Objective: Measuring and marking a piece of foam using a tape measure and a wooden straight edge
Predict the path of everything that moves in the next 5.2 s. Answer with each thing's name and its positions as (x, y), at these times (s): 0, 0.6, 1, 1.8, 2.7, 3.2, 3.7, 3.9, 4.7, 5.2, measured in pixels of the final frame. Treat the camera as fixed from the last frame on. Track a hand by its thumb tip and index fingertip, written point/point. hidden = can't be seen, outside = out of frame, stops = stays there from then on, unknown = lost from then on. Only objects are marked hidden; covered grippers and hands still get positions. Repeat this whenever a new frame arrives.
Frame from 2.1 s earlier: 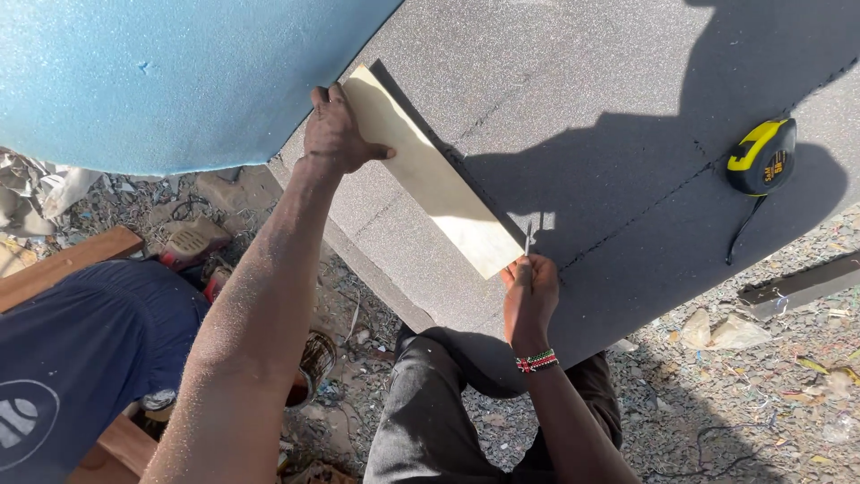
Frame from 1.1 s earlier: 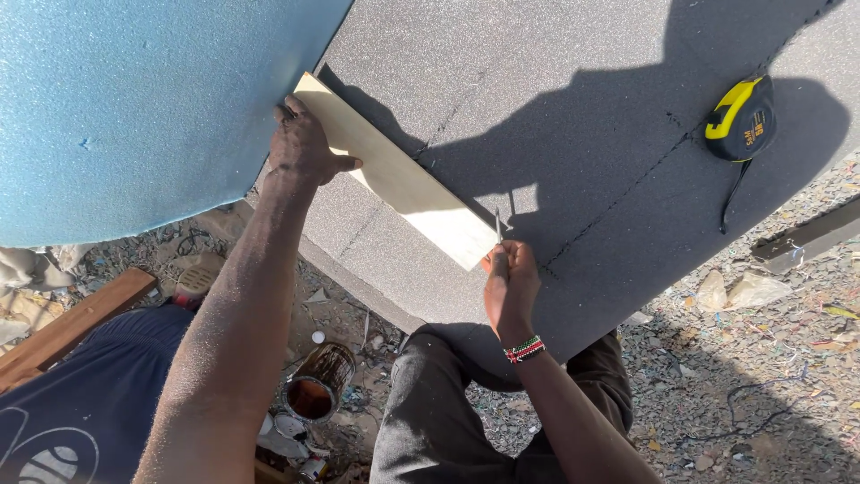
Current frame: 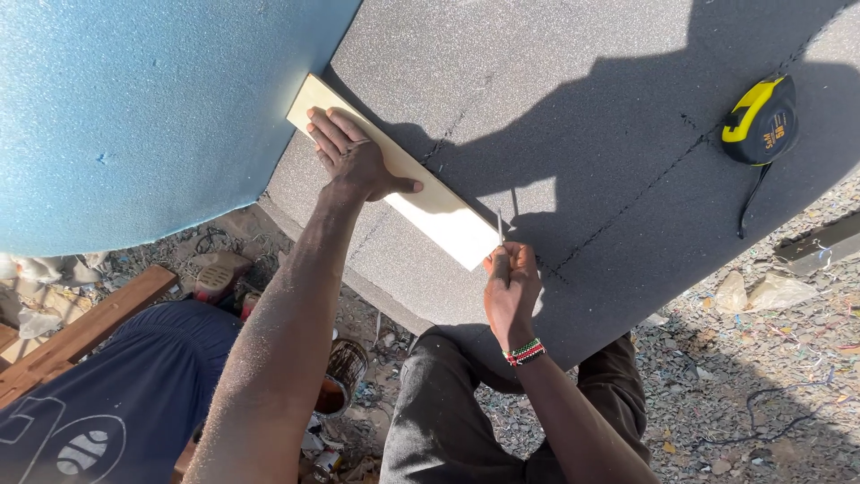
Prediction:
pale wooden straight edge: (395, 172) (392, 172) (394, 171) (393, 170) (388, 170) (382, 176) (390, 168) (392, 165) (399, 200) (508, 285)
thin marking stick: (500, 227) (492, 225) (488, 228) (502, 228) (387, 110) (380, 115) (374, 119) (430, 158) (609, 339) (599, 339)
left hand: (426, 193)/(329, 115) (429, 187)/(316, 128) (428, 193)/(317, 127) (427, 194)/(320, 128) (430, 198)/(326, 129) (416, 194)/(328, 125) (426, 196)/(330, 128) (428, 195)/(332, 129) (421, 186)/(344, 182) (537, 280)/(448, 261)
right hand: (501, 251)/(498, 254) (498, 249)/(494, 255) (497, 251)/(492, 256) (502, 247)/(498, 249) (398, 123)/(401, 126) (333, 81)/(340, 89) (383, 134)/(394, 142) (439, 179)/(453, 186) (616, 362)/(607, 360) (604, 364)/(592, 356)

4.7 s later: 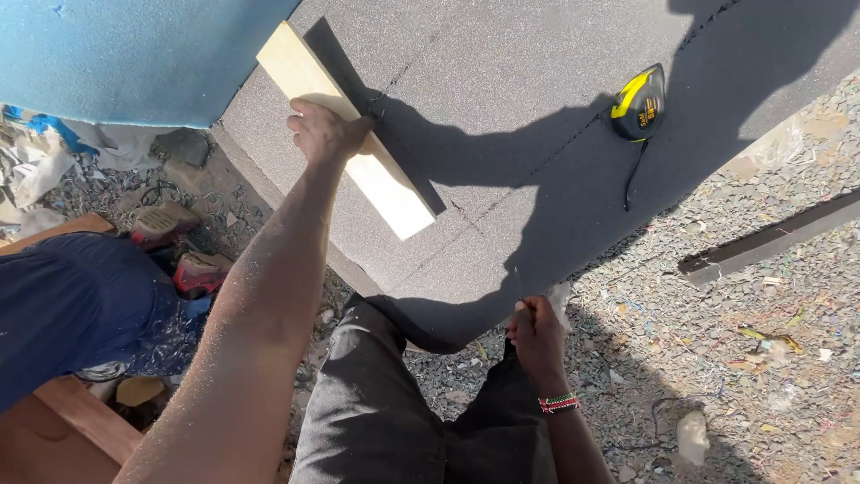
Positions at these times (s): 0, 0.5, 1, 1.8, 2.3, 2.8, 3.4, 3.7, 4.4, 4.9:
pale wooden straight edge: (349, 134) (436, 222) (433, 218) (436, 216) (434, 212) (428, 207) (426, 205) (428, 204) (439, 219) (483, 269)
thin marking stick: (519, 285) (512, 289) (502, 289) (505, 287) (508, 280) (436, 170) (447, 182) (472, 214) (524, 279) (558, 320)
left hand: (371, 124)/(300, 108) (461, 218)/(383, 189) (460, 206)/(385, 179) (461, 201)/(384, 176) (451, 235)/(384, 172) (437, 244)/(387, 169) (450, 236)/(387, 164) (449, 237)/(387, 166) (404, 191)/(368, 133) (449, 248)/(416, 190)
right hand: (521, 304)/(516, 305) (513, 310)/(505, 307) (502, 307)/(497, 304) (506, 304)/(501, 304) (511, 299)/(507, 299) (445, 182)/(448, 193) (451, 193)/(457, 201) (513, 256)/(514, 263) (525, 300)/(516, 299) (557, 337)/(548, 336)

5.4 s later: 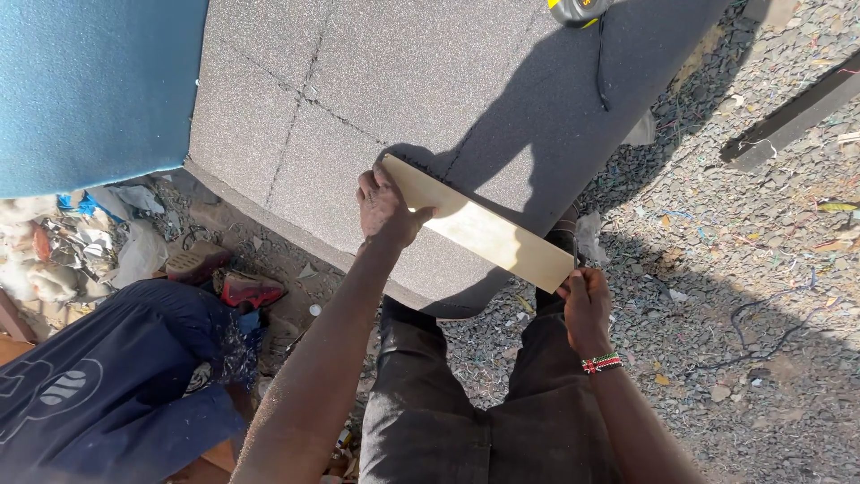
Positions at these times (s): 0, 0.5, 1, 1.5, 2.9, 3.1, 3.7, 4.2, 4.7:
pale wooden straight edge: (477, 226) (478, 226) (482, 229) (485, 225) (484, 225) (485, 224) (482, 223) (546, 191) (684, 273)
thin marking stick: (575, 255) (578, 256) (582, 258) (502, 207) hidden hidden (545, 234) hidden hidden
left hand: (437, 216)/(382, 167) (442, 217)/(382, 167) (480, 239)/(400, 176) (484, 240)/(401, 176) (464, 226)/(404, 176) (487, 236)/(404, 176) (491, 238)/(402, 173) (477, 285)/(447, 278) (483, 454)/(479, 452)
right hand: (577, 272)/(571, 271) (579, 274)/(574, 271) (583, 275)/(576, 273) (516, 215)/(517, 219) (476, 210)/(483, 217) (568, 250)/(567, 250) (559, 247)/(557, 244) (639, 223)/(637, 233) (711, 367)/(715, 346)

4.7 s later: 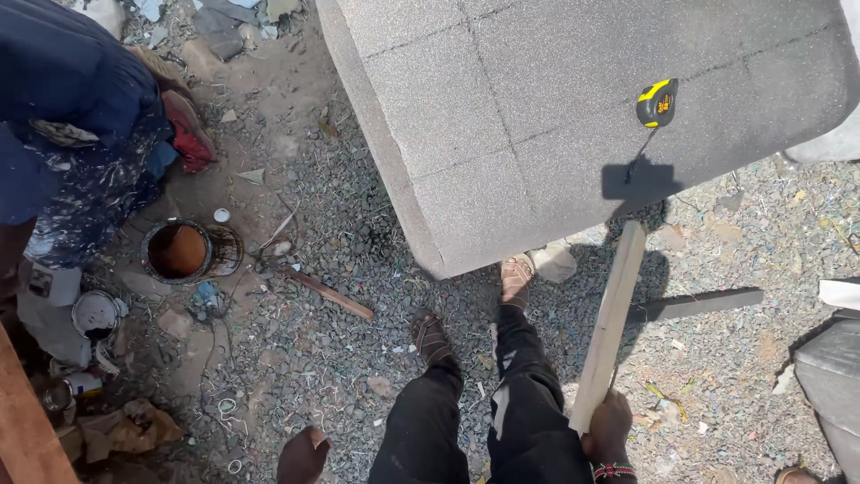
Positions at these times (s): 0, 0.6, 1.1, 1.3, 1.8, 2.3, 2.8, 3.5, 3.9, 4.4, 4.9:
pale wooden straight edge: (609, 327) (459, 331) (616, 281) (647, 266) (441, 177) (447, 155) stops
yellow and black tape measure: (657, 102) (657, 102) (657, 102) (657, 102) (667, 93) (629, 203) (593, 272) (676, 270) (683, 212) (443, 183) (336, 123)
thin marking stick: hidden (497, 351) hidden hidden hidden hidden hidden hidden hidden hidden (323, 86)
left hand: (336, 432)/(325, 433) (465, 321)/(466, 317) (650, 271)/(632, 282) (687, 250)/(656, 250) (502, 163)/(483, 178) (540, 196)/(529, 210) (583, 280)/(565, 279) (513, 205)/(510, 220) (488, 166)/(489, 168) (403, 158)/(419, 149) (352, 111)/(354, 102)
right hand: (591, 415)/(602, 396) (511, 364)/(510, 365) (646, 296)/(642, 304) (661, 284)/(669, 298) (638, 110)/(678, 95) (622, 229)/(613, 201) (607, 303)/(577, 274) (629, 281)/(643, 288) (639, 230)/(639, 243) (438, 172)/(430, 182) (359, 136)/(353, 140)

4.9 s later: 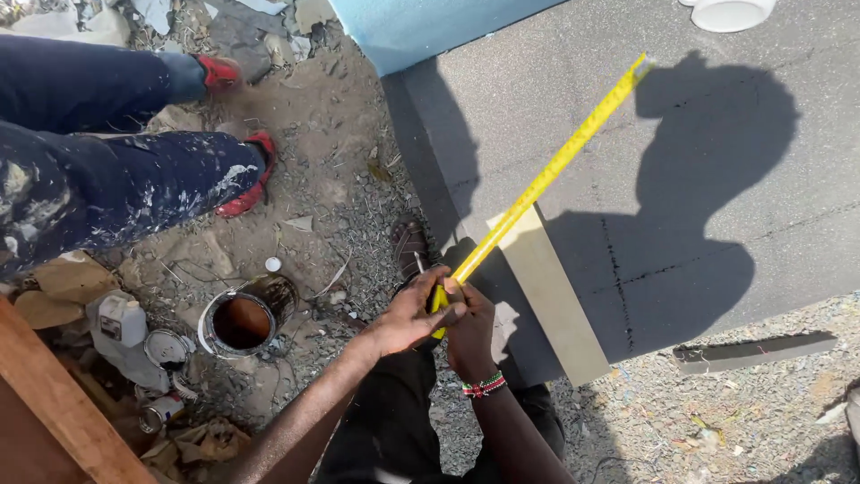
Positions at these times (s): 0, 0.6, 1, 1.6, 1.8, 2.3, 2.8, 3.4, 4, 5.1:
yellow and black tape measure: (438, 312) (447, 279) (438, 261) (429, 240) (429, 239) (421, 235) (372, 149) (382, 126) (386, 123) (419, 202)
thin marking stick: (419, 262) (403, 260) (394, 248) (385, 225) (386, 224) (380, 226) (330, 128) (340, 101) (343, 98) hidden
left hand: (460, 311)/(453, 274) (457, 303)/(445, 272) (452, 283)/(437, 258) (448, 259)/(428, 241) (449, 256)/(427, 237) (438, 251)/(422, 235) (390, 166)/(376, 153) (399, 140)/(384, 131) (404, 139)/(386, 128) (428, 223)/(416, 201)
right hand: (452, 289)/(443, 288) (470, 259)/(462, 259) (453, 247)/(448, 247) (452, 225)/(447, 226) (452, 224)/(447, 226) (461, 222)/(458, 221) (516, 227)/(600, 199) (532, 213)/(602, 199) (530, 216)/(604, 203) (524, 215)/(601, 199)

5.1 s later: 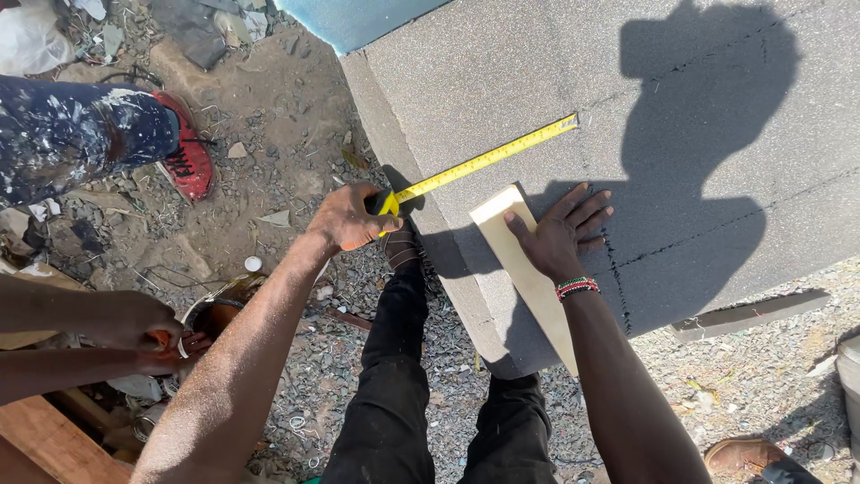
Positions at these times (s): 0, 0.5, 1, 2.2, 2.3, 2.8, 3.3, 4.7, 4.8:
yellow and black tape measure: (384, 207) (384, 210) (385, 211) (389, 217) (390, 216) (366, 188) (327, 138) (325, 139) (331, 144)
thin marking stick: hidden hidden hidden (373, 168) (376, 169) (351, 133) (318, 69) (318, 74) (321, 76)
left hand: (399, 225)/(385, 200) (402, 228)/(385, 206) (400, 227)/(386, 210) (396, 196)/(398, 202) (397, 196)/(399, 204) (376, 168)/(377, 173) (341, 109)/(351, 112) stops
right hand: (503, 209)/(584, 185) (574, 126)/(578, 106) (568, 114)/(566, 112) (570, 115)/(568, 116) (569, 116)/(569, 115) (556, 78)/(559, 64) (532, 10)/(531, 4) (485, 204)/(499, 186) (441, 157)/(437, 145)

